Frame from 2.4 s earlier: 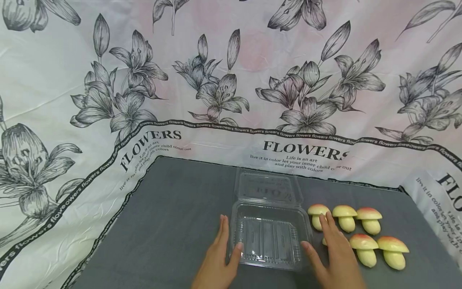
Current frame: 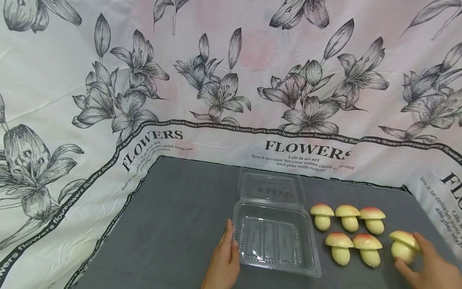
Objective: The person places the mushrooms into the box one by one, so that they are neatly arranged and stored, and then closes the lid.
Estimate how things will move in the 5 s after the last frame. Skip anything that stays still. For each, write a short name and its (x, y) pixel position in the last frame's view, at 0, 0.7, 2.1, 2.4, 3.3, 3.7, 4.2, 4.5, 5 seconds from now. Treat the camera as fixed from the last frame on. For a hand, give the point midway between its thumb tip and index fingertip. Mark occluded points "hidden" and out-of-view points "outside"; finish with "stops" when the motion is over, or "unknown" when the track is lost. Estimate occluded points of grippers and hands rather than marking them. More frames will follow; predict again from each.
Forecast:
yellow mushroom with red-tinted cap: (404, 246) (347, 216) (257, 220) (253, 220) stops
right hand: (410, 244) (349, 218) (260, 221) (256, 222) (253, 223) (255, 223) (280, 210) (306, 202) (348, 212)

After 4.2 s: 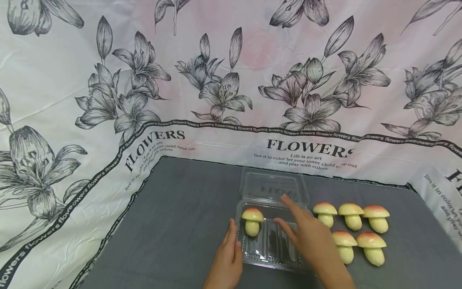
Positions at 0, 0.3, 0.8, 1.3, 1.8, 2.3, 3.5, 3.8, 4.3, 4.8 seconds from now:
yellow mushroom with red-tinted cap: (373, 247) (373, 247) (373, 247) (373, 247) (373, 247) (375, 247) (358, 225) (339, 219) (308, 216) (287, 218)
right hand: (282, 208) (308, 201) (351, 210) (370, 233) (366, 241) (373, 244) (360, 223) (341, 219) (313, 216) (290, 219)

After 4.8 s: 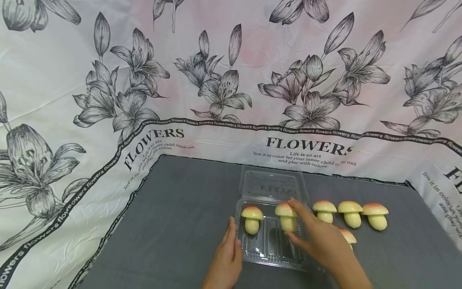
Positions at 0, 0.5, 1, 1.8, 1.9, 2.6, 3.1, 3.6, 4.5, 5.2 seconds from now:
yellow mushroom with red-tinted cap: (287, 216) (277, 219) (276, 222) stops
right hand: (290, 217) (280, 220) (279, 222) (277, 222) (277, 223) (280, 224) (298, 215) (330, 217) (339, 241) (340, 240)

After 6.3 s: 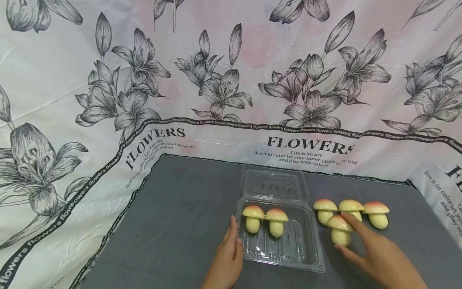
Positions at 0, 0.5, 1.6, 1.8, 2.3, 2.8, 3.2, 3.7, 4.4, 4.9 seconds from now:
yellow mushroom with red-tinted cap: (341, 230) (328, 223) (300, 219) (298, 220) (294, 220) stops
right hand: (340, 230) (329, 222) (303, 219) (299, 220) (296, 221) (296, 222) (295, 222) (295, 221) (300, 216) (317, 206)

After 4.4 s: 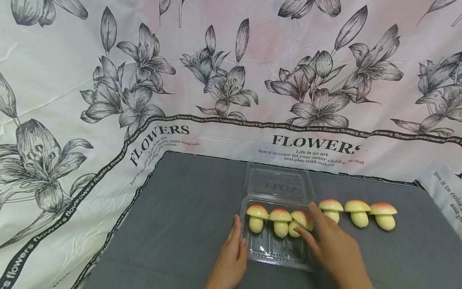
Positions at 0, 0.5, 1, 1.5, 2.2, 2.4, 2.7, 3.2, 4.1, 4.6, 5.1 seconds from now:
yellow mushroom with red-tinted cap: (331, 210) (331, 210) (331, 210) (331, 210) (330, 212) (330, 212) (330, 212) (331, 211) (331, 205) (327, 205) (320, 206)
right hand: (306, 216) (323, 207) (333, 210) (333, 213) (331, 212) (331, 211) (332, 212) (334, 211) (333, 204) (328, 204) (321, 207)

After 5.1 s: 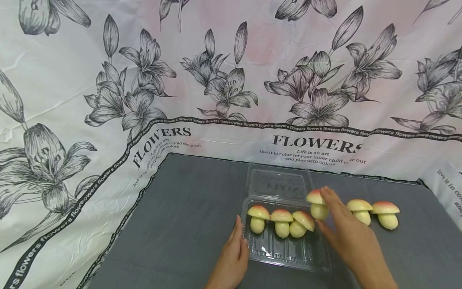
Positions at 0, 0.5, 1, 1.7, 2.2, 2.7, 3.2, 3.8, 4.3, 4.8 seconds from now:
yellow mushroom with red-tinted cap: (318, 205) (309, 206) (302, 207) (282, 219) (270, 227) (264, 233) (261, 235) (260, 237) (258, 240) (257, 243)
right hand: (321, 206) (313, 209) (307, 211) (290, 218) (276, 228) (271, 235) (269, 237) (268, 238) (267, 241) (265, 241)

